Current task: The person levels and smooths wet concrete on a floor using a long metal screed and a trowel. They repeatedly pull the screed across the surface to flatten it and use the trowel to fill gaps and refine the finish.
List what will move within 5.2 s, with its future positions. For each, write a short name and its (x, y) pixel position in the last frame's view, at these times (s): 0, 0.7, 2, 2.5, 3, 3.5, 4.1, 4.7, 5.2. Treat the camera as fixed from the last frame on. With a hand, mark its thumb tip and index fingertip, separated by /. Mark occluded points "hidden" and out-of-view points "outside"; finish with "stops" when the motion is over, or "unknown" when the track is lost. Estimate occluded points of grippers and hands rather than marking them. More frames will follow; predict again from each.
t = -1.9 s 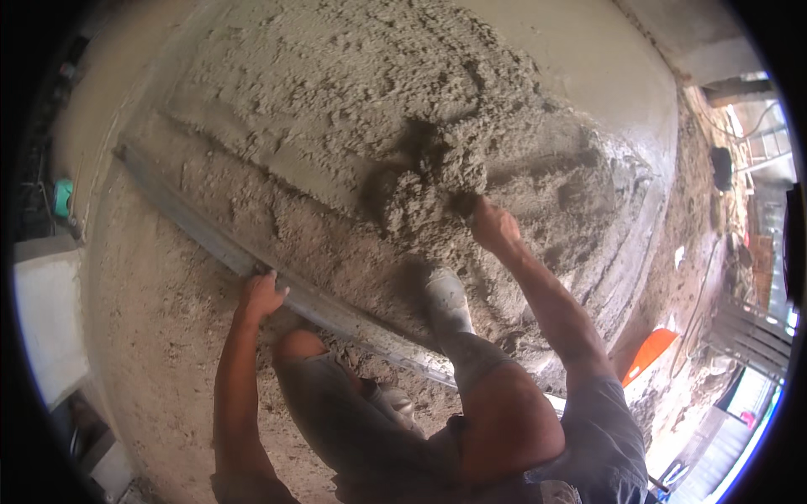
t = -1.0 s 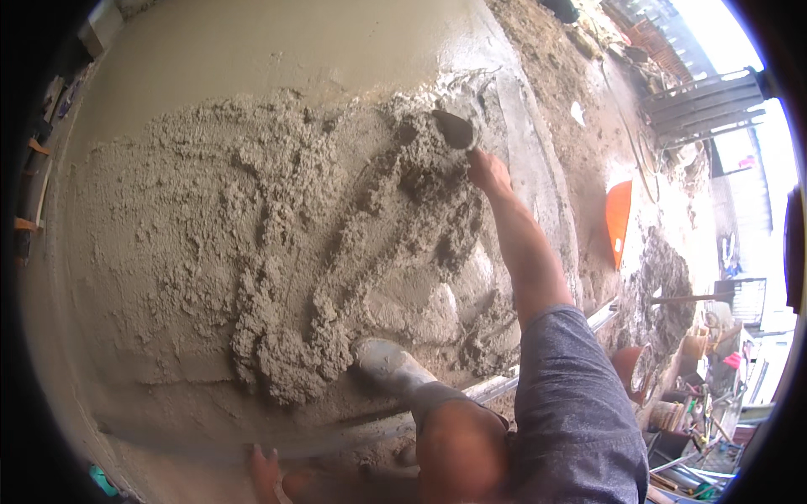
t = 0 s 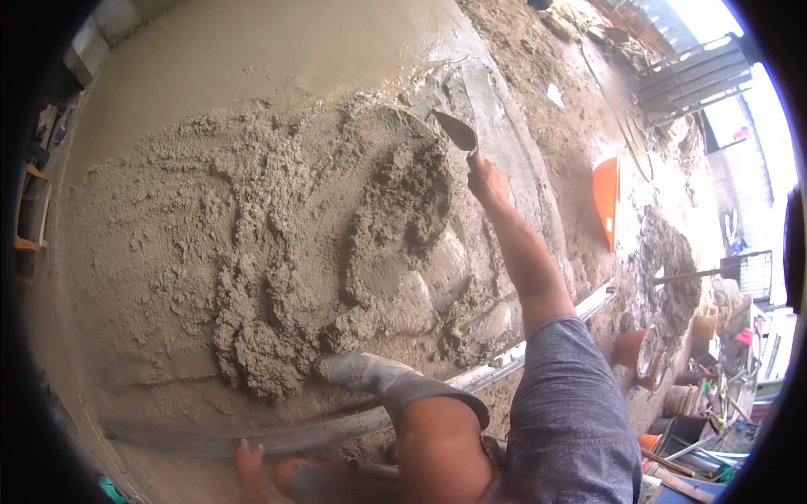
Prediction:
metal trowel: (458, 132) (428, 304) (442, 122) (376, 134) (318, 134) (255, 263) (279, 108) (226, 275) (204, 269)
long metal screed: (359, 422) (360, 423) (339, 439) (322, 443) (303, 447) (287, 438) (300, 443) (276, 435) (301, 440)
right hand: (472, 172)/(471, 167) (447, 302)/(442, 299) (431, 154)/(438, 154) (401, 149)/(408, 146) (339, 149)/(341, 145) (273, 267)/(262, 263) (295, 141)/(297, 135) (247, 289)/(239, 276) (261, 277)/(247, 264)

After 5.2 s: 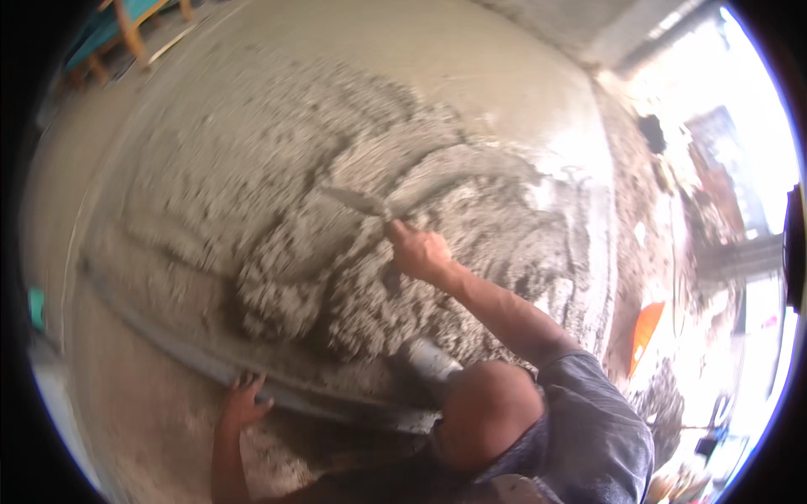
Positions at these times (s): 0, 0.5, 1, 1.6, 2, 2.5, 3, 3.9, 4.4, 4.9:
metal trowel: (359, 202) (457, 202) (373, 313) (527, 202) (434, 294) (510, 155) (338, 212) (334, 156) (405, 97) (316, 163)
long metal screed: (322, 406) (331, 409) (303, 390) (325, 426) (335, 405) (320, 405) (295, 392) (294, 399) (301, 401) (274, 383)
right hand: (412, 244)/(404, 226) (468, 242)/(467, 231) (411, 341)/(399, 325) (533, 237)/(535, 232) (468, 309)/(454, 293) (517, 187)/(517, 187) (351, 262)/(354, 240) (365, 194)/(364, 183) (403, 137)/(405, 137) (339, 204)/(342, 189)

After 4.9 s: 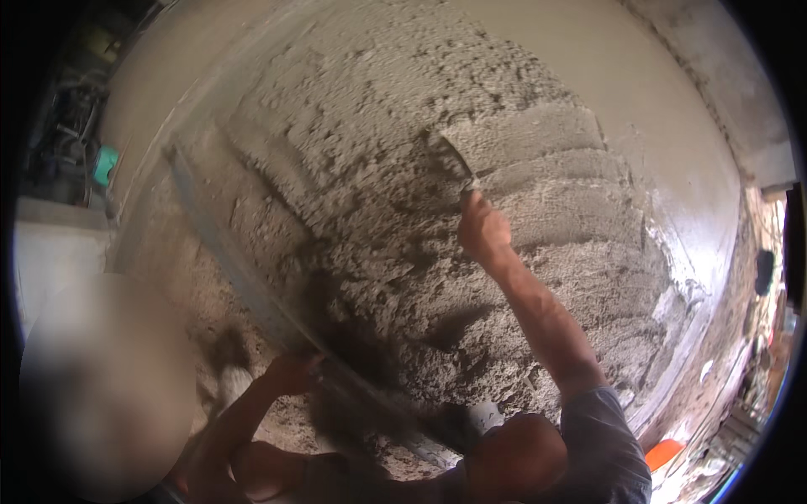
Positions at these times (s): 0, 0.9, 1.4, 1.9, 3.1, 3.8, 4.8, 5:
metal trowel: (455, 160) (434, 328) (401, 320) (565, 435) (342, 290) (585, 459) (491, 404) (460, 383)
long metal screed: (322, 365) (340, 373) (408, 412) (452, 419) (425, 412) (479, 443) (517, 471) (467, 438)
left hand: (319, 382)/(319, 355) (308, 335)/(279, 300) (289, 297)/(262, 255) (297, 332)/(276, 301) (317, 341)/(312, 321) (309, 340)/(299, 317) (356, 379)/(361, 353) (311, 376)/(315, 353)
right hand: (465, 217)/(474, 201) (456, 355)/(455, 329) (371, 360)/(391, 349) (531, 444)/(536, 444) (336, 315)/(349, 305) (544, 446)/(543, 444) (386, 372)/(393, 364) (445, 408)/(449, 404)

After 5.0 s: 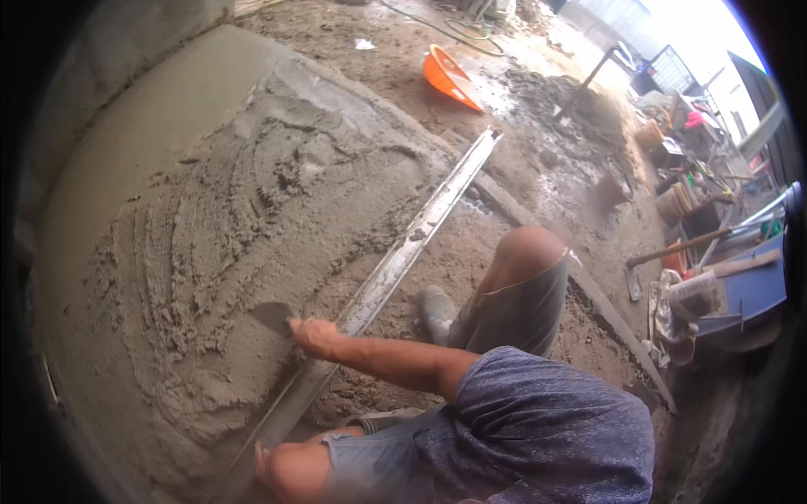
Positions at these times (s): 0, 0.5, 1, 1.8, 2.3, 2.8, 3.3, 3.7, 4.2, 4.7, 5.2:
metal trowel: (274, 316) (298, 290) (315, 179) (230, 455) (168, 385) (160, 450) (167, 493) (152, 488) (170, 500) (183, 335) (185, 438)
long metal screed: (368, 300) (356, 369) (360, 365) (312, 476) (283, 471) (272, 497) outside outside outside (285, 485) (286, 469)
left hand: (285, 444)/(269, 437) (308, 465)/(295, 461) (275, 486)/(260, 500) (305, 490)/(299, 499) outside outside (257, 501)/outside (251, 501)/outside (260, 502)/outside outside outside
right hand: (303, 329)/(304, 325) (307, 316)/(318, 318) (318, 209)/(327, 209) (254, 467)/(254, 461) (200, 400)/(202, 393) (180, 468)/(177, 455) (185, 495)/(175, 488) (156, 476)/(148, 473) (177, 492)/(171, 487) (206, 358)/(209, 348) (221, 457)/(222, 456)

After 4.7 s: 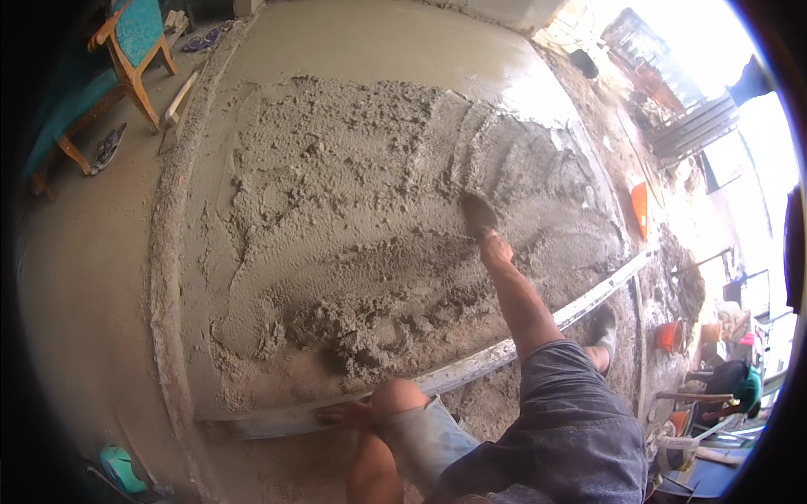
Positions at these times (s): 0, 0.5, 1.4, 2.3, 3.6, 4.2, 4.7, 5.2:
metal trowel: (478, 213) (376, 281) (300, 302) (217, 311) (535, 194) (520, 280) (519, 251) (497, 201)
long metal screed: (435, 381) (438, 367) (382, 400) (386, 415) (474, 375) (486, 370) (498, 353) (485, 364)
left hand: (353, 397)/(330, 401) (342, 390)/(318, 396) (378, 430)/(380, 426) (323, 420)/(300, 436) (315, 435)/(294, 444) (370, 429)/(348, 431) (384, 427)/(351, 422) (322, 420)/(302, 440)
right hand: (488, 242)/(490, 238) (402, 322)/(402, 321) (333, 336)/(331, 332) (258, 316)/(238, 298) (555, 219)/(551, 214) (537, 284)/(532, 282) (545, 258)/(539, 254) (522, 223)/(517, 216)

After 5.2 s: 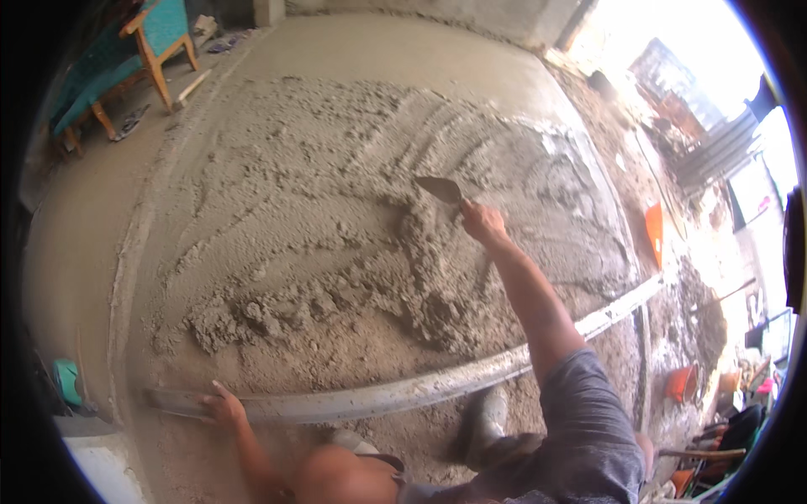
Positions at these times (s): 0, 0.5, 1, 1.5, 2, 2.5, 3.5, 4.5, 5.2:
metal trowel: (440, 189) (420, 291) (375, 288) (200, 322) (450, 296) (567, 309) (539, 281) (566, 236) (512, 260)
long metal screed: (429, 387) (431, 387) (387, 406) (404, 399) (437, 388) (444, 378) (471, 372) stops
left hand: (218, 385)/(199, 399) (205, 387)/(191, 399) (200, 393)/(188, 401) (203, 387)/(187, 392) (191, 388)/(181, 394) (220, 397)/(204, 387) (480, 261)/(485, 253) (518, 400)/(508, 389) (398, 390)/(381, 366)
right hand: (469, 216)/(466, 208) (465, 300)/(462, 291) (388, 339)/(388, 334) (205, 344)/(210, 327) (461, 327)/(463, 329) (557, 326)/(557, 328) (553, 307)/(552, 311) (569, 273)/(570, 266) (520, 287)/(522, 289)

